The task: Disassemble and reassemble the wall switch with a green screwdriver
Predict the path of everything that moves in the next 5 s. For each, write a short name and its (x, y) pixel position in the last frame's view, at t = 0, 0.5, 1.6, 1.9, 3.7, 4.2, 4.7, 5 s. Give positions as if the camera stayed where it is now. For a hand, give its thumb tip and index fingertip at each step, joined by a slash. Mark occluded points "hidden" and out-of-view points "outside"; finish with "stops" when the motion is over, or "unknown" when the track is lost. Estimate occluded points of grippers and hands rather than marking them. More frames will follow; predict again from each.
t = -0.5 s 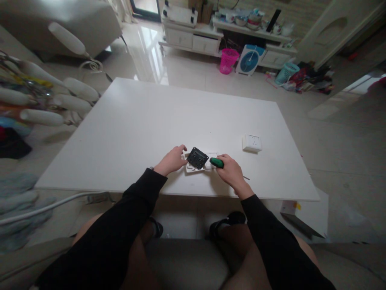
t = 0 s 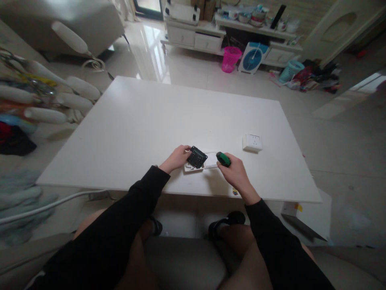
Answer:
green-handled screwdriver: (225, 161) (227, 157) (245, 153) (248, 154) hidden (221, 159) stops
black switch module: (197, 157) (201, 151) (222, 151) (229, 152) hidden (229, 157) stops
white switch back box: (193, 167) (193, 167) (193, 167) (193, 167) (193, 167) (194, 161) (200, 155) (204, 151)
left hand: (190, 152)/(193, 151) (195, 146)/(196, 147) (193, 154)/(204, 153) (188, 153)/(194, 151) unknown
right hand: (219, 163)/(220, 164) (215, 156)/(217, 157) (229, 152)/(234, 149) (236, 152)/(241, 149) unknown

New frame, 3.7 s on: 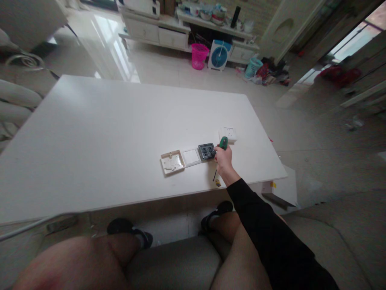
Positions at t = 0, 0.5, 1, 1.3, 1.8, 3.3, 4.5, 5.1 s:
green-handled screwdriver: hidden (201, 155) (197, 156) (199, 154) (193, 162) (188, 166) (192, 162) (192, 162)
white switch back box: (173, 163) (174, 162) (178, 154) (181, 149) (170, 155) (170, 167) stops

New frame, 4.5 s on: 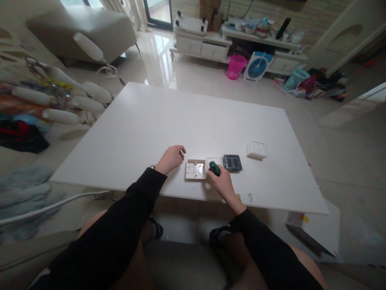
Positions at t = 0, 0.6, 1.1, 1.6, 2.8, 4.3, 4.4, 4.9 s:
green-handled screwdriver: (215, 170) (216, 170) (216, 170) (216, 170) (212, 172) (258, 163) (255, 165) (254, 167)
white switch back box: (195, 170) (195, 170) (195, 170) (193, 175) (200, 172) (204, 171) stops
left hand: (178, 160)/(185, 156) (176, 158)/(183, 156) (185, 170)/(185, 172) (190, 165)/(192, 164) (190, 165)/(197, 159) (199, 181)/(204, 164) stops
right hand: (209, 171)/(209, 172) (209, 171)/(210, 174) (209, 171)/(211, 174) (209, 172)/(210, 174) (208, 174)/(209, 174) (246, 161)/(251, 163) (246, 163)/(249, 164) (244, 164)/(246, 164)

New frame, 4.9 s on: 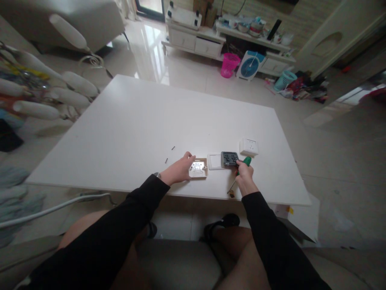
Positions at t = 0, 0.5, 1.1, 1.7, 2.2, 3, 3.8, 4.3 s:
green-handled screwdriver: (246, 164) (232, 160) (223, 164) (222, 165) (222, 165) (236, 163) (221, 165) (227, 163)
black switch module: (230, 159) (211, 155) (206, 165) (206, 166) (206, 165) (219, 156) (204, 165) (200, 166)
white switch back box: (198, 168) (200, 177) stops
left hand: (193, 178)/(197, 161) (204, 157)/(203, 153) (206, 171)/(203, 163) (205, 168)/(203, 164) (204, 164)/(204, 161) (196, 152)/(197, 149) (204, 175)/(208, 156) (202, 177)/(202, 163)
right hand: (237, 161)/(239, 161) (220, 159)/(223, 157) (212, 160)/(215, 163) (210, 160)/(213, 166) (211, 161)/(214, 167) (226, 155)/(229, 157) (210, 161)/(211, 161) (216, 159)/(219, 161)

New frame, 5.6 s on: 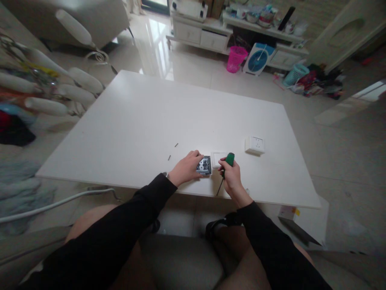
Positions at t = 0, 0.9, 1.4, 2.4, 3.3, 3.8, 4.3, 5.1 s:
green-handled screwdriver: (229, 161) (228, 162) (231, 160) (236, 158) stops
small screw: (169, 157) (169, 157) (178, 156) (200, 155) (204, 157) (203, 156) (205, 157) (206, 157)
left hand: (203, 174)/(205, 163) (205, 175)/(206, 162) (173, 157)/(170, 154) (201, 155)/(199, 155) (203, 159)/(203, 159) (203, 159)/(203, 158) (204, 158)/(204, 158) (206, 159)/(205, 158)
right hand: (219, 160)/(222, 160) (217, 160)/(221, 160) (221, 159)/(224, 159) (248, 147)/(237, 153) (248, 145)/(240, 153) stops

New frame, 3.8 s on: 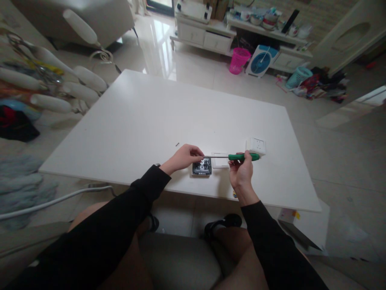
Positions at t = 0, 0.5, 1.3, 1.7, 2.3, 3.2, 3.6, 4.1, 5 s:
green-handled screwdriver: (236, 157) (237, 157) (238, 156) (239, 153) (235, 145) (217, 138) (212, 136) stops
left hand: (203, 159)/(204, 159) (204, 158)/(204, 158) (207, 159)/(206, 159) (209, 158)/(208, 157) (218, 158)/(220, 154) (217, 148)/(219, 142) (214, 146)/(214, 140) stops
right hand: (248, 147)/(241, 155) (249, 147)/(242, 155) (249, 148)/(243, 154) (244, 147)/(244, 149) (229, 142)/(233, 134) (216, 155)/(220, 142) (203, 164)/(208, 153) stops

